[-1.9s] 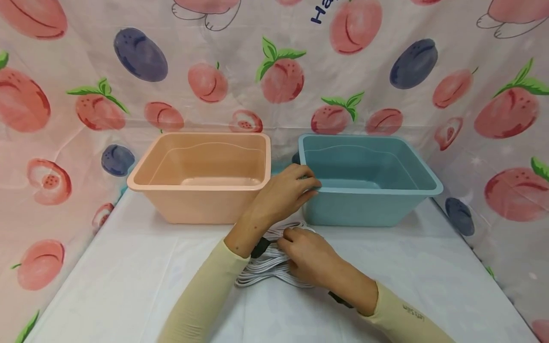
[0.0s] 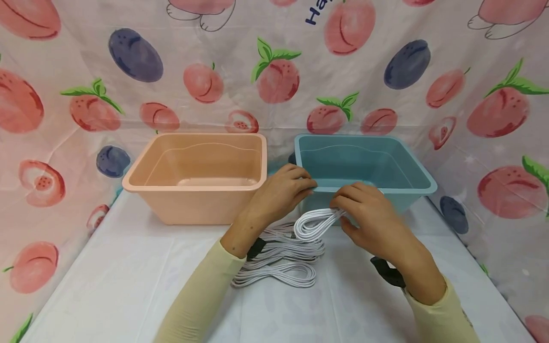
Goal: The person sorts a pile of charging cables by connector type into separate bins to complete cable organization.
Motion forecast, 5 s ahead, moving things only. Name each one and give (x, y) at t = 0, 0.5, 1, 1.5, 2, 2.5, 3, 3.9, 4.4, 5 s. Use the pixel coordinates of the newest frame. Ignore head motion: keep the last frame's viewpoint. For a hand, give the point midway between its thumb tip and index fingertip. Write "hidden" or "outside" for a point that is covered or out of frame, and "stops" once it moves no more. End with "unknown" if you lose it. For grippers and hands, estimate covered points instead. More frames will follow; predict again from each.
coiled white charging cable: (330, 218) (342, 204) (354, 187) (365, 173) (362, 175) (357, 177) hidden hidden hidden hidden
right hand: (336, 214) (351, 200) (363, 184) (373, 170) (370, 171) (368, 174) (361, 180) (329, 200) (309, 216) (293, 228)

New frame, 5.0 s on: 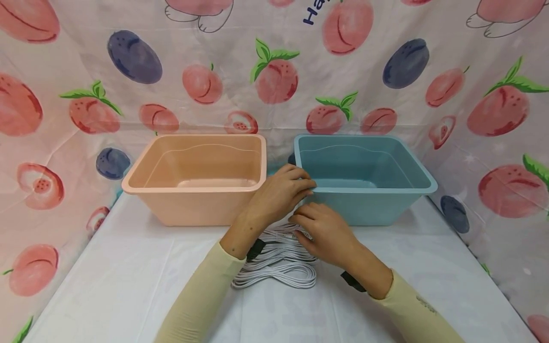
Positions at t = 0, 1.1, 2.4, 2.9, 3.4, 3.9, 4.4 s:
coiled white charging cable: (279, 232) (274, 234) (275, 232) (283, 231) (292, 229) (304, 226) (319, 221)
right hand: (293, 228) (274, 235) (277, 236) (292, 231) (303, 227) (316, 223) (329, 220)

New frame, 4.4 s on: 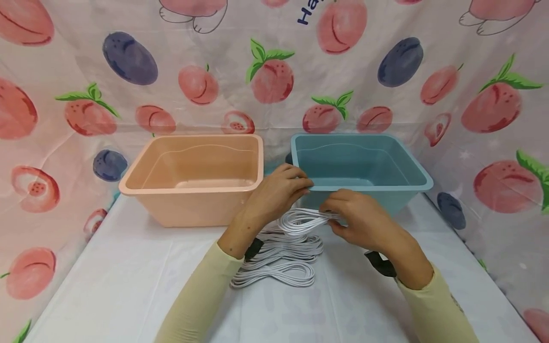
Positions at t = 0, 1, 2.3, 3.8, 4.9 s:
coiled white charging cable: (316, 219) (339, 205) (351, 175) hidden hidden
right hand: (326, 219) (353, 206) (365, 175) (345, 190) (312, 220)

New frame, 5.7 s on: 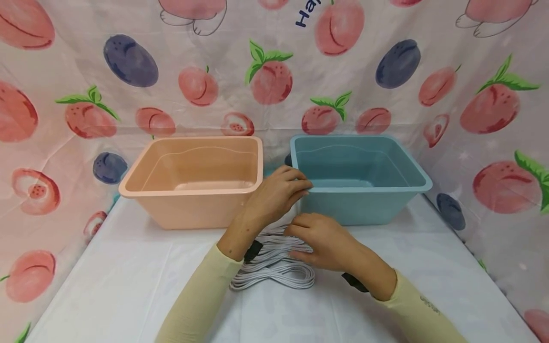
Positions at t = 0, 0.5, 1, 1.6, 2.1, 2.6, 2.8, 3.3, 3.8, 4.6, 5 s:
coiled white charging cable: (273, 274) (273, 274) (273, 274) (264, 274) (263, 277) (266, 280) (268, 278) (277, 272) (290, 257) (306, 235) (315, 216)
right hand: (289, 246) (279, 263) (271, 275) (270, 276) (273, 280) (279, 279) (283, 276) (292, 267) (304, 254) (313, 231) (317, 218)

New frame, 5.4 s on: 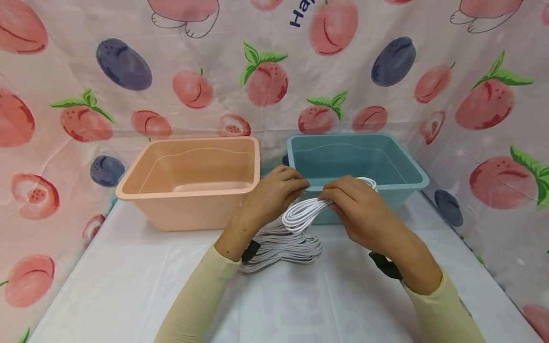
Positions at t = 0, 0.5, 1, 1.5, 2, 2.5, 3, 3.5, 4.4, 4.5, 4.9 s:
coiled white charging cable: (324, 204) (334, 188) (342, 177) (345, 174) hidden hidden hidden hidden hidden hidden hidden
right hand: (326, 203) (338, 185) (347, 174) (352, 171) (348, 177) (330, 191) (314, 203) (302, 221) (286, 240) (284, 242) (281, 248)

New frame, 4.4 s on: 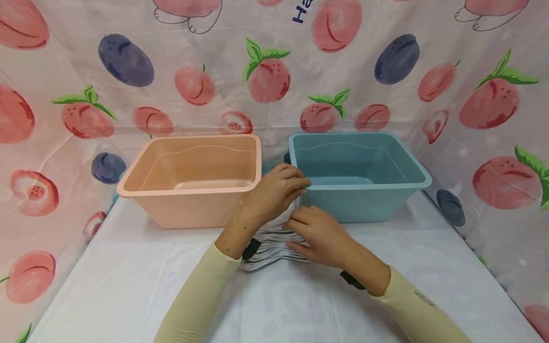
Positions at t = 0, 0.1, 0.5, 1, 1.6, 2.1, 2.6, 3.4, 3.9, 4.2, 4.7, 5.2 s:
coiled white charging cable: (281, 241) (281, 241) (281, 241) (281, 241) (273, 245) (274, 247) (276, 249) (278, 252) (285, 247) (291, 242) (302, 234) (314, 227)
right hand: (287, 239) (286, 240) (282, 246) (281, 248) (281, 247) (281, 247) (281, 246) (282, 247) (292, 247) (301, 241) (309, 232) (315, 226)

